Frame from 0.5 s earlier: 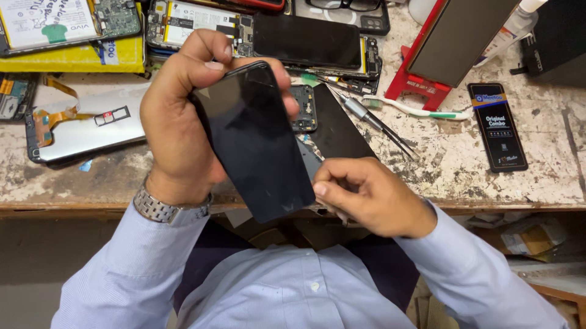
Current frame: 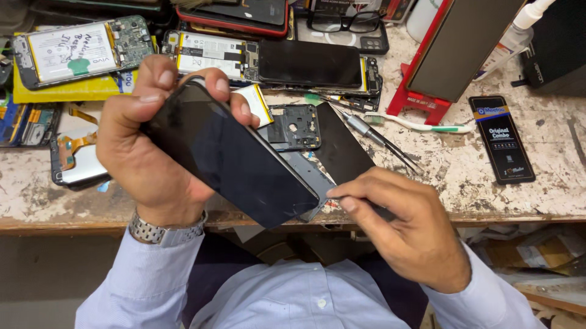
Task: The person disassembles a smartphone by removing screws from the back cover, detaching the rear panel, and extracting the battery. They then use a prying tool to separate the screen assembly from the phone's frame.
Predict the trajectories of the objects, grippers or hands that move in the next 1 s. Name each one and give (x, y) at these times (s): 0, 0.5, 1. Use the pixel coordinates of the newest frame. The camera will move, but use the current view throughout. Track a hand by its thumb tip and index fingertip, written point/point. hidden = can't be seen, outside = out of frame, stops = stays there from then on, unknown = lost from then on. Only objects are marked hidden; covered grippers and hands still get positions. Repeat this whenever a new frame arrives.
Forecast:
black smartphone with cracked screen: (229, 154) (222, 159) (218, 167)
thin metal prying tool: (362, 205) (356, 214) (379, 189)
left hand: (149, 96)/(169, 95) (134, 115)/(152, 115) (122, 138)/(140, 137)
right hand: (347, 202)/(341, 195) (338, 202)/(338, 195) (360, 180)/(363, 170)

